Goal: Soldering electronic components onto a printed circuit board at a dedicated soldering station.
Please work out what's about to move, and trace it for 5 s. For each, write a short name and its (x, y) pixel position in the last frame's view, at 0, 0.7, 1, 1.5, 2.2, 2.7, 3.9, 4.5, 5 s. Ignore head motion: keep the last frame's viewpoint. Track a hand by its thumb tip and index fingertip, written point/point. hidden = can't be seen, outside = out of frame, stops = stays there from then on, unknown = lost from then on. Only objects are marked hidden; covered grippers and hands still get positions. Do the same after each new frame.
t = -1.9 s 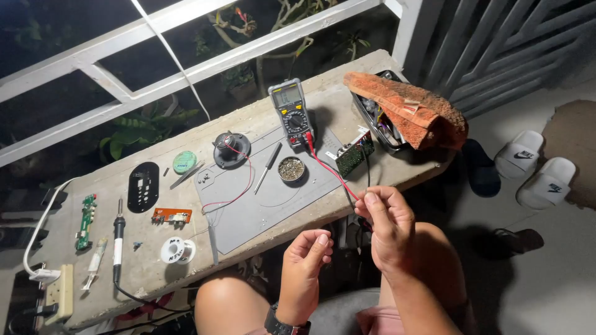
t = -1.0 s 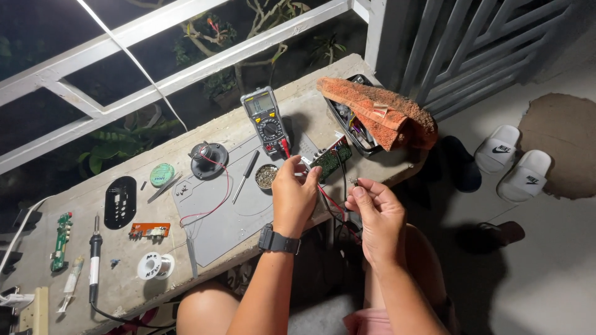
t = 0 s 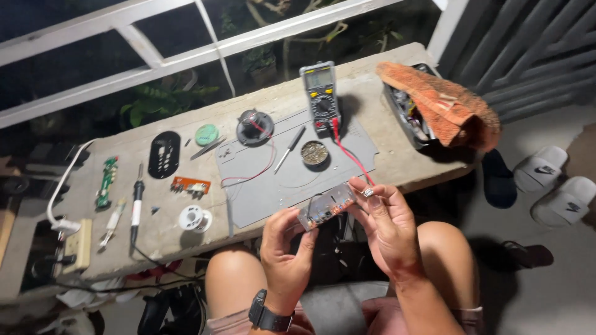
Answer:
circuit board assembly with metal bracket: (327, 206) (258, 240) (256, 246) (296, 245) (288, 276) (276, 272) (217, 263) (243, 268) (251, 271)
small metal electronic component: (368, 192) (304, 250) (305, 245) (326, 228) (281, 245) (297, 266) (278, 287) (295, 285) (297, 285)
left hand: (312, 230)/(298, 213) (276, 266)/(239, 215) (274, 275)/(236, 214) (323, 275)/(266, 219) (259, 247)/(305, 239) (250, 257)/(282, 242) (215, 272)/(218, 240) (239, 272)/(240, 229) (252, 276)/(249, 238)
right hand: (373, 199)/(372, 195) (311, 255)/(309, 251) (311, 248)/(307, 246) (334, 230)/(332, 227) (287, 245)/(285, 250) (302, 272)/(301, 263) (287, 289)/(285, 286) (305, 287)/(300, 279) (306, 288)/(303, 280)

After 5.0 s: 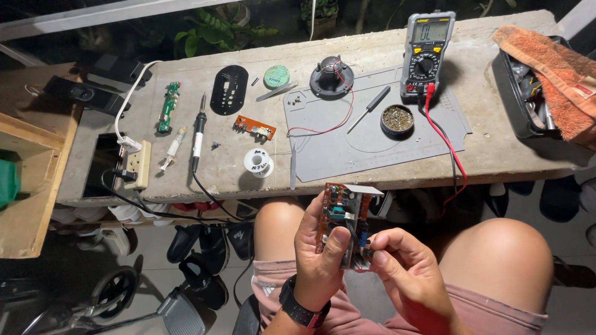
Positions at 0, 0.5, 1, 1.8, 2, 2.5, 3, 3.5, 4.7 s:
left hand: (341, 231)/(332, 192) (340, 228)/(332, 191) (341, 226)/(333, 192) (344, 231)/(334, 196) (341, 230)/(331, 196) (343, 229)/(336, 197) (347, 230)/(339, 198) (349, 229)/(340, 198) (364, 257)/(356, 229)
right hand: (379, 254)/(376, 246) (375, 250)/(375, 242) (372, 253)/(372, 244) (365, 252)/(364, 248) (362, 253)/(366, 253) (364, 256)/(364, 240) (370, 258)/(373, 240) (370, 258)/(375, 243) (378, 258)/(376, 244)

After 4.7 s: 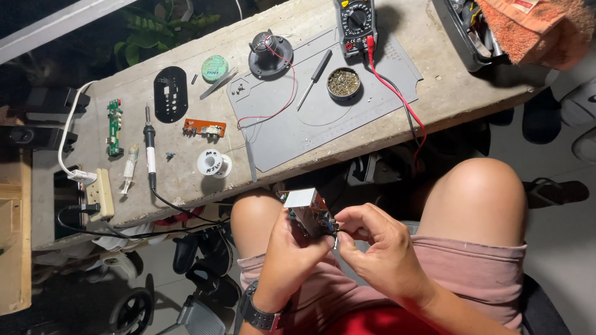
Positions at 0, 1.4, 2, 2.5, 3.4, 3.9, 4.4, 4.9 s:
circuit board assembly with metal bracket: (308, 216) (300, 215) (299, 217) (288, 234) (302, 229) (314, 209) (331, 181) (328, 183)
left hand: (330, 236)/(318, 210) (315, 235)/(317, 218) (313, 239)/(311, 213) (295, 260)/(302, 231) (300, 256)/(321, 231) (296, 212)/(340, 207) (313, 201)/(307, 170) (312, 200)/(306, 180)
right hand: (343, 235)/(337, 222) (341, 233)/(336, 226) (332, 244)/(328, 234) (332, 251)/(329, 246) (347, 219)/(325, 183) (334, 203)/(310, 185) (350, 167)/(340, 148) (333, 161)/(324, 142)

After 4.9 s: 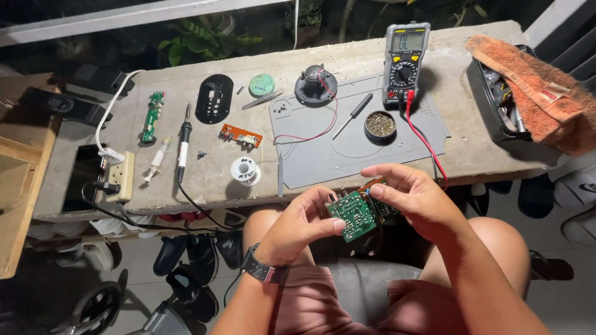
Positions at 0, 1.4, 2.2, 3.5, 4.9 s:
circuit board assembly with metal bracket: (360, 210) (344, 166) (326, 160) (331, 163) (331, 163)
left hand: (344, 223)/(339, 204) (334, 194)/(327, 184) (329, 189)/(320, 187) (330, 188)/(323, 184) (217, 190)/(217, 194)
right hand: (369, 191)/(362, 172) (327, 151)/(328, 133) (307, 146)/(305, 138) (340, 189)/(338, 178) (333, 214)/(327, 208)

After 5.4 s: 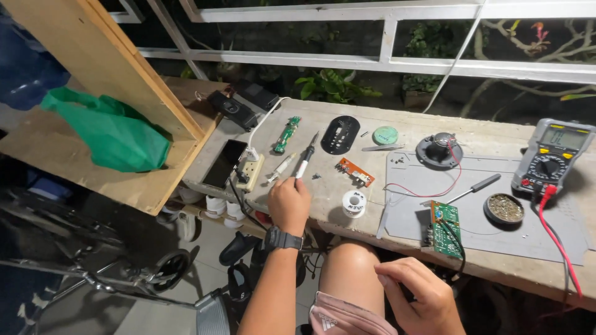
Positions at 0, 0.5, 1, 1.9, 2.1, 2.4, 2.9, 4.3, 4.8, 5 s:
soldering iron: (303, 164) (449, 214) outside (589, 250) (559, 262) (492, 265) (499, 268) (556, 240) (524, 245) (504, 251)
white solder wire spool: (354, 203) (354, 203) (354, 203) hidden hidden hidden (356, 196) (366, 216) (359, 198) (359, 198)
left hand: (298, 181)/(298, 185) (419, 249)/(416, 235) (450, 307)/(446, 284) (369, 203)/(378, 193) (376, 210)/(384, 197) (365, 202)/(368, 200) (352, 183)/(356, 176) (355, 225)/(379, 207) (389, 230)/(387, 232) (393, 219)/(381, 224)
right hand: (383, 274)/(378, 272) (447, 242)/(447, 223) (595, 239)/outside (594, 246)/(590, 231) (560, 265)/(561, 243) (485, 274)/(487, 257) (484, 271)/(483, 263) (502, 229)/(531, 249) (469, 243)/(497, 256) (458, 248)/(484, 259)

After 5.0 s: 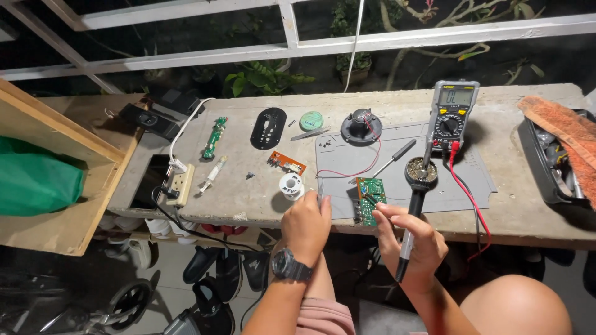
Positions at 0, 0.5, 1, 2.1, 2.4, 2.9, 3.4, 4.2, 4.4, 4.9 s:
soldering iron: (414, 209) (413, 210) (419, 211) (417, 210) (422, 211) (409, 212) (489, 206) (483, 193) (481, 192) (492, 196)
metal tweezers: (320, 194) (289, 192) (259, 190) (254, 196) stops
left hand: (328, 198)/(319, 206) (264, 217)/(261, 227) (265, 196)/(261, 188) (384, 236)/(382, 247) (381, 246)/(375, 261) (372, 229)/(363, 241) (385, 210)/(380, 213) (383, 200)/(383, 196) (381, 200)/(384, 198) (380, 204)/(380, 204)
right hand: (374, 216)/(395, 221) (381, 215)/(391, 219) (381, 216)/(398, 219) (406, 220)/(401, 218) (407, 222)/(402, 220) (392, 227)/(393, 221) (484, 210)/(503, 194) (475, 186)/(473, 186) (473, 186)/(472, 187) (492, 191)/(485, 186)

